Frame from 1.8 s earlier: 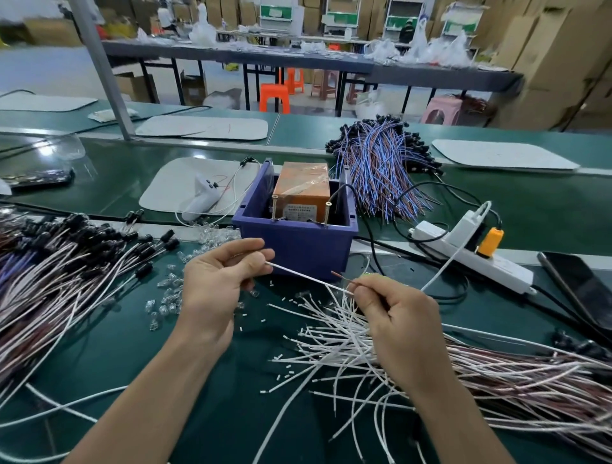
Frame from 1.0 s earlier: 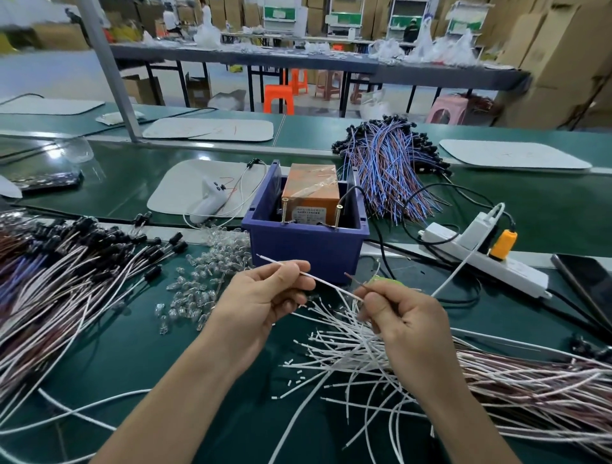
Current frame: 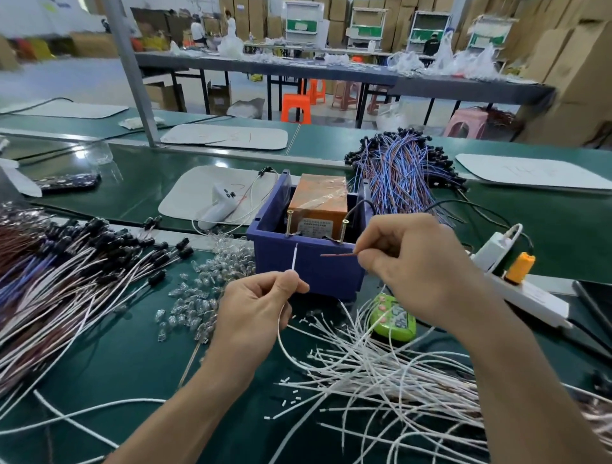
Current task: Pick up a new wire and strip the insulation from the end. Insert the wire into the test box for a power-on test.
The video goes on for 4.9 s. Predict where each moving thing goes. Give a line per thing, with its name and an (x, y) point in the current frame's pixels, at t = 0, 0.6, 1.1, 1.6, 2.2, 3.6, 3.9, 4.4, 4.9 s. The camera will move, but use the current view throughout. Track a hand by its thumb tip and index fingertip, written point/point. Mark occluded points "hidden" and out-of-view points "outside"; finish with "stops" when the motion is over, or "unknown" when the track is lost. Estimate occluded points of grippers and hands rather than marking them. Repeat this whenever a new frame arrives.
white and brown wire pair with black socket: (316, 370) (326, 329) (319, 339) (317, 337) (316, 343) (314, 336) (316, 340) (314, 338) (321, 342)
left hand: (292, 268)/(307, 287) (276, 270)/(285, 265) (275, 263)/(280, 265) (273, 260)/(278, 267) (276, 263)/(282, 265) (269, 260)/(277, 267) (270, 263)/(276, 269) (265, 260)/(271, 270) (272, 260)/(278, 262)
right hand: (361, 254)/(358, 262) (366, 243)/(370, 248) (360, 242)/(362, 248) (359, 238)/(363, 247) stops

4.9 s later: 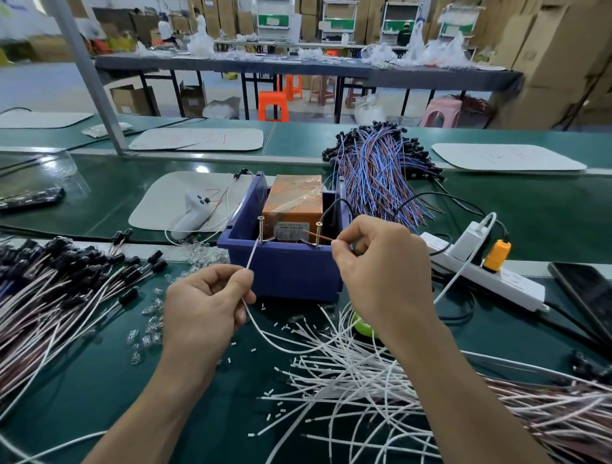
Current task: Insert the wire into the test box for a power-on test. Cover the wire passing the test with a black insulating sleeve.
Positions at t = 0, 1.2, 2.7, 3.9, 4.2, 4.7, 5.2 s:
white and brown wire pair with black socket: (301, 351) (294, 344) (299, 352) (285, 367) (250, 357) (336, 294) (341, 274)
left hand: (246, 270)/(252, 272) (236, 265)/(241, 274) (242, 266)/(249, 273) (252, 267)/(252, 276) (234, 259)/(243, 261) (301, 296)/(317, 281) (299, 301)/(294, 287)
right hand: (334, 239)/(338, 249) (337, 238)/(341, 249) (337, 234)/(342, 251) (318, 246)/(327, 264) (227, 399)/(272, 401) (358, 183)/(343, 244) (405, 204)/(391, 227)

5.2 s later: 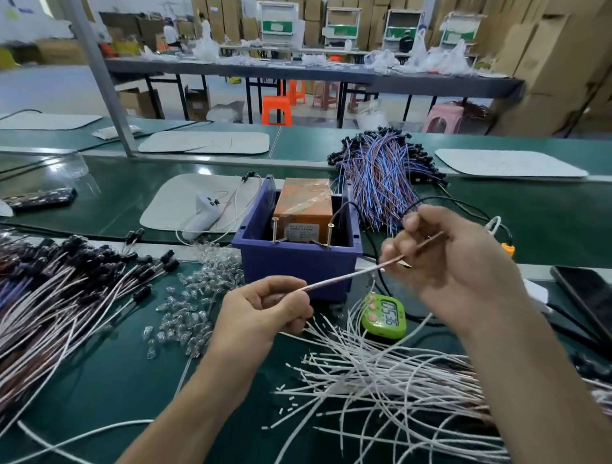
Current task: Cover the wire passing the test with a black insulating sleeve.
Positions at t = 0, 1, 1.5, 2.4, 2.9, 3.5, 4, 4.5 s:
white and brown wire pair with black socket: (354, 274) (324, 329) (328, 326) (327, 331) (334, 342) (325, 339) (329, 340) (333, 339)
left hand: (314, 299)/(307, 285) (313, 303)/(296, 342) (325, 306)/(332, 344) (319, 310)/(312, 347) (330, 306)/(330, 342) (315, 303)/(321, 332) (316, 303)/(322, 340) (318, 302)/(310, 350)
right hand: (415, 207)/(403, 229) (313, 333)/(305, 326) (320, 334)/(306, 340) (313, 334)/(300, 332) (306, 338)/(299, 353) (307, 339)/(297, 347) (308, 344)/(302, 351) (312, 343)/(318, 362)

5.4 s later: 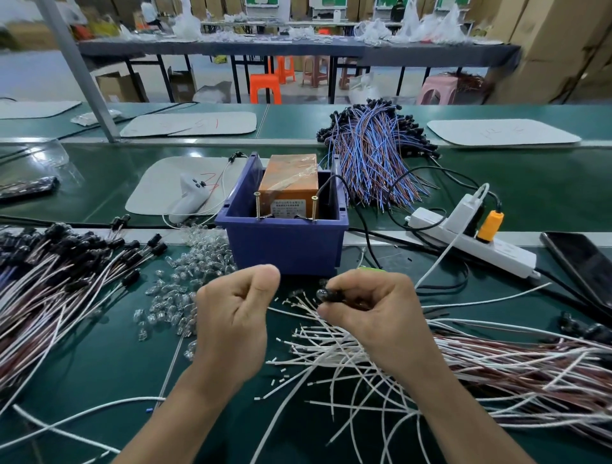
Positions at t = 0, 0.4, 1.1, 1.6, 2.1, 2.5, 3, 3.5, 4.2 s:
white and brown wire pair with black socket: (337, 298) (339, 308) (337, 309) (338, 306) (345, 300) (342, 303) (341, 303) (340, 305) (338, 310)
left hand: (274, 263)/(250, 310) (329, 312)/(306, 315) (325, 306)/(302, 319) (328, 307)/(307, 309) (288, 314)/(284, 319) (289, 316)/(268, 326) (271, 277)/(275, 318) (325, 305)/(308, 312) (315, 308)/(304, 320)
right hand: (315, 311)/(320, 297) (313, 318)/(318, 305) (305, 314)/(315, 307) (316, 314)/(317, 300) (322, 305)/(325, 294) (320, 308)/(323, 296) (318, 309)/(322, 296) (318, 308)/(318, 298) (313, 318)/(316, 314)

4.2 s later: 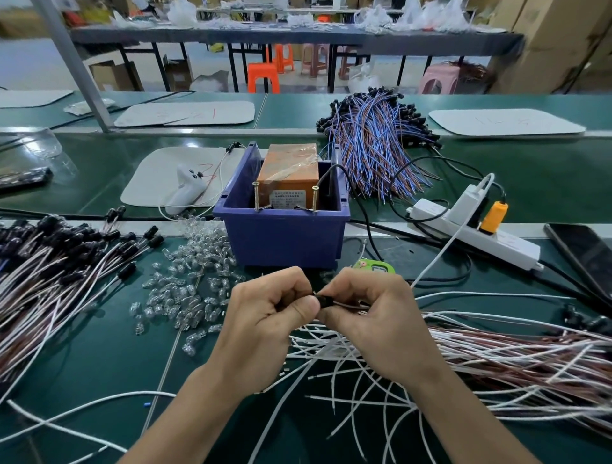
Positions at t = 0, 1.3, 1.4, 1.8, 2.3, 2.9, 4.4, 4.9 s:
white and brown wire pair with black socket: (339, 303) (328, 304) (329, 302) (330, 301) (329, 297) stops
left hand: (316, 301)/(305, 313) (324, 289)/(284, 323) (326, 281)/(294, 321) (327, 286)/(296, 322) (326, 281)/(290, 323) (324, 274)/(301, 318) (319, 272)/(300, 318) (322, 272)/(286, 317)

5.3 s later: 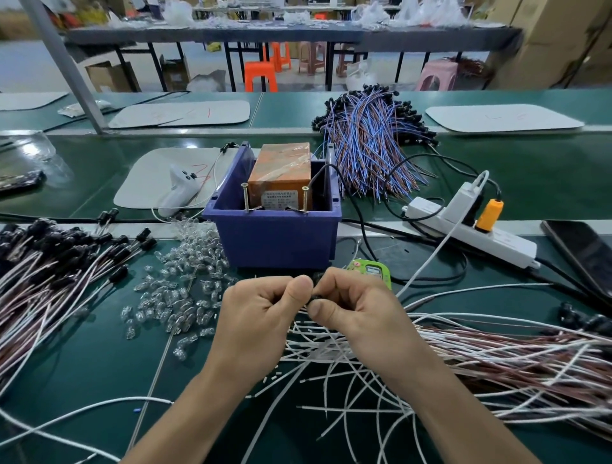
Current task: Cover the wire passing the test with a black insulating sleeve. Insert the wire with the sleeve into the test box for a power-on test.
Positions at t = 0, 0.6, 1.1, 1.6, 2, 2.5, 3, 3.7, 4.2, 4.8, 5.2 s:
white and brown wire pair with black socket: (318, 298) (313, 298) (316, 299) (315, 297) (318, 287) (317, 276) (191, 199) (103, 152) (155, 139) (125, 162) (87, 146)
left hand: (310, 274)/(290, 323) (306, 274)/(288, 321) (305, 276)/(283, 323) (304, 269)/(282, 321) (282, 265)/(283, 303) (285, 268)/(283, 259) (154, 183)/(184, 179) (107, 118)/(122, 118) (135, 151)/(147, 155) (111, 187)/(108, 173) (60, 126)/(75, 119)
right hand: (301, 304)/(313, 312) (306, 304)/(313, 312) (307, 305)/(312, 314) (307, 306)/(313, 312) (320, 289)/(316, 301) (353, 292)/(342, 283) (229, 208)/(207, 238) (97, 97)/(75, 88) (170, 128)/(168, 132) (152, 136)/(145, 139) (124, 163)/(129, 169)

